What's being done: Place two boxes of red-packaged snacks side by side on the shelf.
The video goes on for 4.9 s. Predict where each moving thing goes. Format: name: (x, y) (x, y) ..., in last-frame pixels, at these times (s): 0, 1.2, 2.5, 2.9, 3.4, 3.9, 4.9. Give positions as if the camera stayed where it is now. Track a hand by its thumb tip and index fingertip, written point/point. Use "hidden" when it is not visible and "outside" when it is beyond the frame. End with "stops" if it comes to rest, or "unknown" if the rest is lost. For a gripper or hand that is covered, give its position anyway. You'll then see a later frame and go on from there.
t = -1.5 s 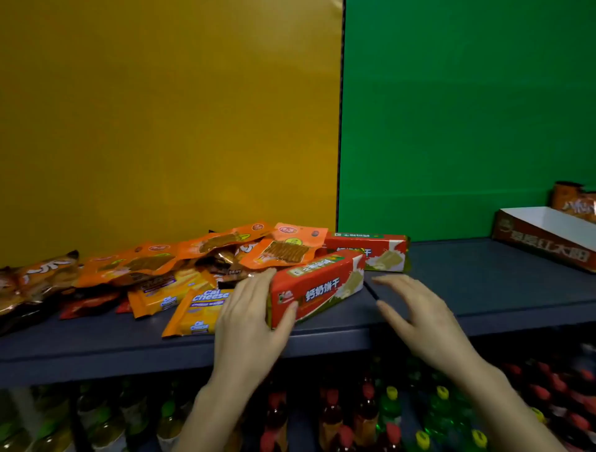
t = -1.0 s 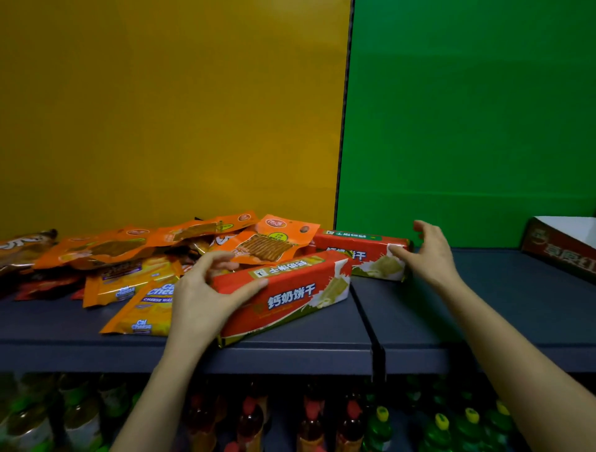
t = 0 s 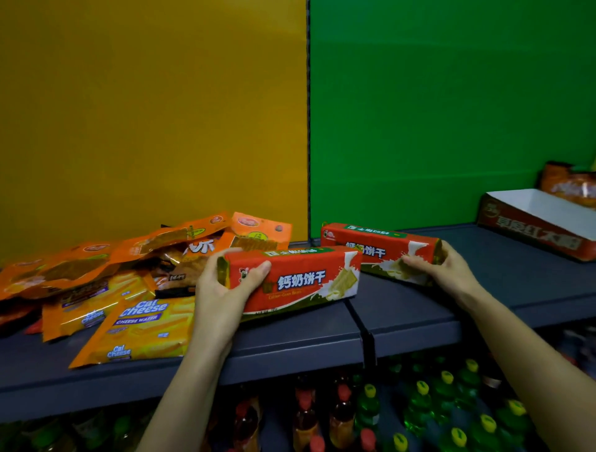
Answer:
red biscuit box: (291, 281) (486, 254) outside outside outside outside outside
red biscuit box: (380, 253) outside outside outside outside outside outside
left hand: (268, 262)/(248, 245) (455, 229)/(427, 222) outside outside outside outside outside
right hand: (404, 258)/(415, 245) outside outside outside outside outside outside

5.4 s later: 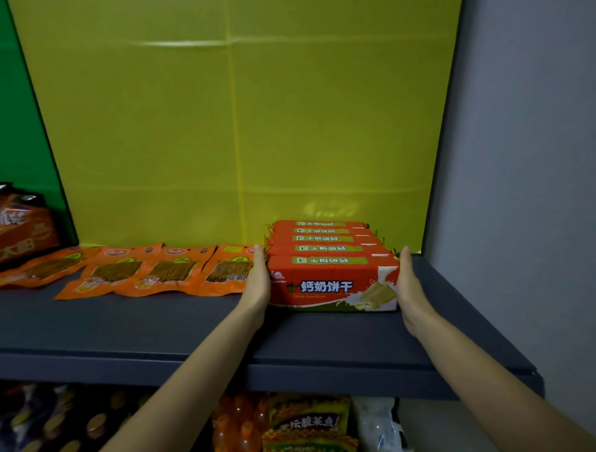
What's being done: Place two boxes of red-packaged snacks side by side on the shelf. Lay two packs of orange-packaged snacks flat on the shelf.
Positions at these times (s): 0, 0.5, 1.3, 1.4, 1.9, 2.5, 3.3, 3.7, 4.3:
red biscuit box: (328, 250) (320, 259) stops
left hand: (261, 242)/(285, 250) (235, 256)/(235, 257) outside outside outside outside outside outside outside
right hand: (402, 247)/(372, 260) (367, 239)/(361, 228) outside outside outside outside outside outside outside

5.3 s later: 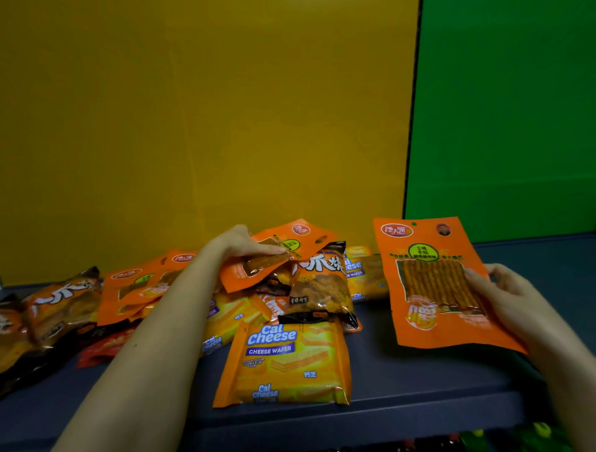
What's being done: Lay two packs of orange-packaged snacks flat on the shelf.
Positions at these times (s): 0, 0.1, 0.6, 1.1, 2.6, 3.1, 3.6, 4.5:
flat orange snack pack: (438, 284) (438, 284) (461, 286) outside outside outside outside outside
flat orange snack pack: (275, 253) (274, 253) (283, 230) (509, 257) outside outside outside outside
left hand: (282, 248)/(253, 241) (279, 244)/(253, 243) (281, 218)/(276, 222) (494, 239)/(497, 242) outside outside outside outside
right hand: (463, 266)/(459, 274) (464, 266)/(462, 275) (493, 272)/(486, 278) outside outside outside outside outside

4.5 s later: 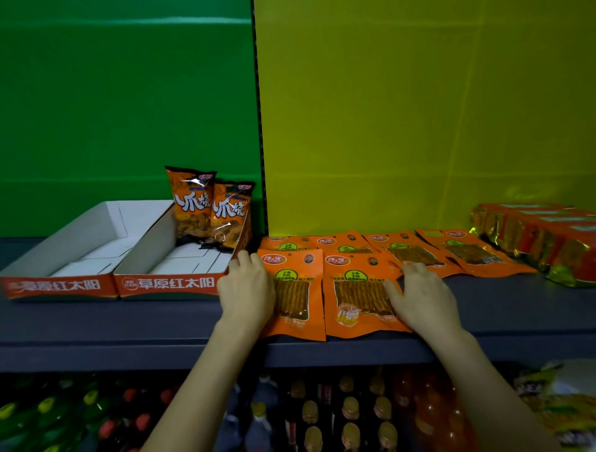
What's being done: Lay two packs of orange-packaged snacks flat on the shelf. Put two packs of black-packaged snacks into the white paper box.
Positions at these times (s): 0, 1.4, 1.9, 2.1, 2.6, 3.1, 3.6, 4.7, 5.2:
left hand: (266, 263)/(256, 258) outside outside outside outside outside outside outside outside
right hand: (387, 275)/(400, 265) outside outside outside outside outside outside outside outside

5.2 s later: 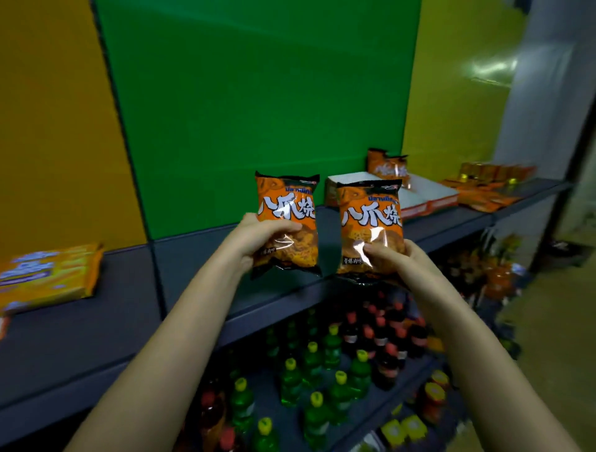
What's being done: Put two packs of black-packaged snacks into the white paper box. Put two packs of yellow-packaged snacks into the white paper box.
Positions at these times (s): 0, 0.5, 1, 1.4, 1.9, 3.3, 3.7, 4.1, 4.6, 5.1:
black and orange snack bag: (371, 229) (482, 211) (478, 165) (465, 152) (427, 154) (411, 174) stops
black and orange snack bag: (287, 223) (411, 208) (425, 165) (423, 160) (401, 170) (395, 175) stops
left hand: (302, 228)/(289, 221) (428, 208)/(409, 204) (442, 165)/(425, 166) (429, 161)/(426, 157) (416, 170)/(392, 167) (396, 167)/(388, 168) (367, 195)/(359, 197) (306, 282)/(292, 291) (74, 411)/(24, 444) outside
right hand: (362, 244)/(370, 238) (485, 214)/(482, 221) (483, 167)/(479, 170) (465, 158)/(463, 155) (434, 160)/(423, 157) (419, 166)/(414, 159) (390, 189)/(379, 186) (325, 246)/(313, 246) (172, 294)/(160, 291) outside/(1, 350)

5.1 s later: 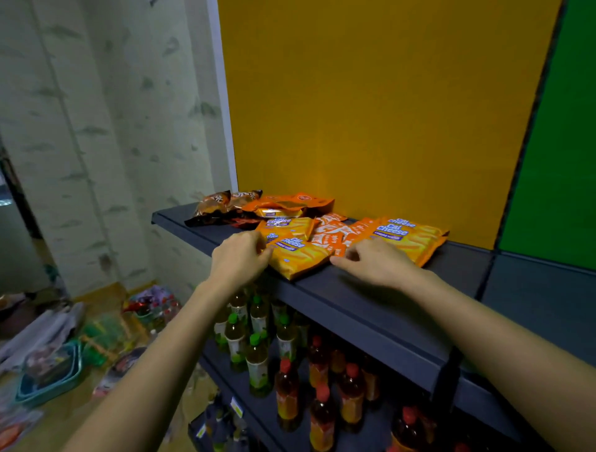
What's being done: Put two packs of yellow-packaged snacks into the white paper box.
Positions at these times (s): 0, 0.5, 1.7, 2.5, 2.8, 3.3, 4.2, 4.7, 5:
yellow cheese wafer pack: (296, 257) (296, 257) (312, 265) (442, 303) outside hidden hidden hidden hidden
yellow cheese wafer pack: (286, 229) (286, 229) (286, 236) (327, 234) (472, 296) hidden hidden hidden outside
left hand: (272, 242)/(262, 242) (276, 223)/(257, 222) (272, 236)/(271, 224) (310, 232)/(316, 224) (443, 288)/(448, 280) unknown
right hand: (328, 256)/(350, 271) (290, 243)/(323, 271) (287, 256)/(324, 271) (447, 300)/(454, 309) outside unknown

